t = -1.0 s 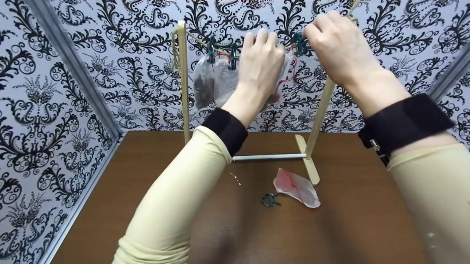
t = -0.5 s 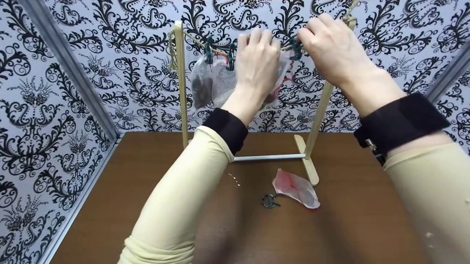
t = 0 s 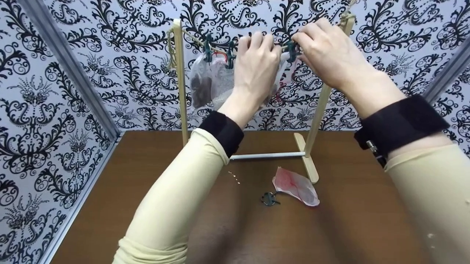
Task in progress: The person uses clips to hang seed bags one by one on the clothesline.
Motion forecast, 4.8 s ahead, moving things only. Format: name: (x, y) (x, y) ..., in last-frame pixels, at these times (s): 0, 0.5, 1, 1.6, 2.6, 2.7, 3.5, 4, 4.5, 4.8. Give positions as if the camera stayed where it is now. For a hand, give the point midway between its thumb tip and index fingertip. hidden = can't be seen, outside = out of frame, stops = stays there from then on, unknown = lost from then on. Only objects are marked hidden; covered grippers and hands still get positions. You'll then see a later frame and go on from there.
mesh bag of red seeds: (295, 186) (295, 186) (295, 186) (295, 186) (294, 188) (289, 185) (238, 187) stops
green plastic clip: (269, 199) (269, 199) (269, 199) (269, 199) (275, 205) (275, 218) (278, 213) (279, 207) (281, 201) (281, 199)
left hand: (280, 55) (283, 81) (274, 141) (258, 195) (279, 190) (276, 190) (253, 194) stops
right hand: (298, 49) (299, 54) (299, 117) (274, 209) (284, 211) (287, 212) (285, 209) (290, 207) (289, 202) (289, 199)

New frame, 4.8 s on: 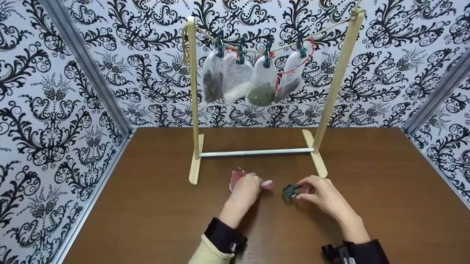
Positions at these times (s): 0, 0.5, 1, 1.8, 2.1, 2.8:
mesh bag of red seeds: (248, 182) (269, 169) (300, 138) (318, 71) (320, 62) (315, 70)
green plastic clip: (290, 192) (301, 166) (325, 99) (343, 27) (340, 20) (331, 34)
left hand: (261, 188) (272, 169) (299, 137) (315, 53) (317, 39) (314, 41)
right hand: (299, 193) (311, 168) (336, 102) (357, 23) (353, 13) (342, 29)

